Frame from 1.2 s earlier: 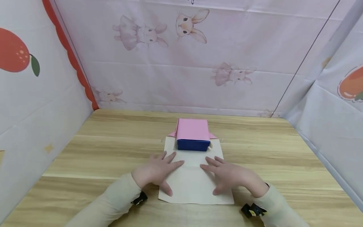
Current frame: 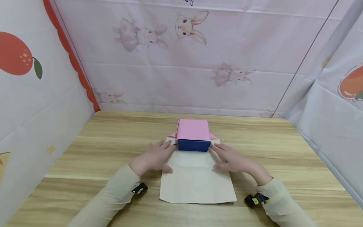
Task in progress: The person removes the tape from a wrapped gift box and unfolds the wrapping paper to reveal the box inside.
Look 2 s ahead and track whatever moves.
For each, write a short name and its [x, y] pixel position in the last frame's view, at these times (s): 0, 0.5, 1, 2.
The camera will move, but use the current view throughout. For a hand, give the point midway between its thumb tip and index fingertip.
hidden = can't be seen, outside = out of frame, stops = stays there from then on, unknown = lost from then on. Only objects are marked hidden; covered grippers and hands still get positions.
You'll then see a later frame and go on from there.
left hand: [173, 157] [173, 137] [176, 117] [171, 123]
right hand: [209, 155] [209, 139] [209, 117] [208, 125]

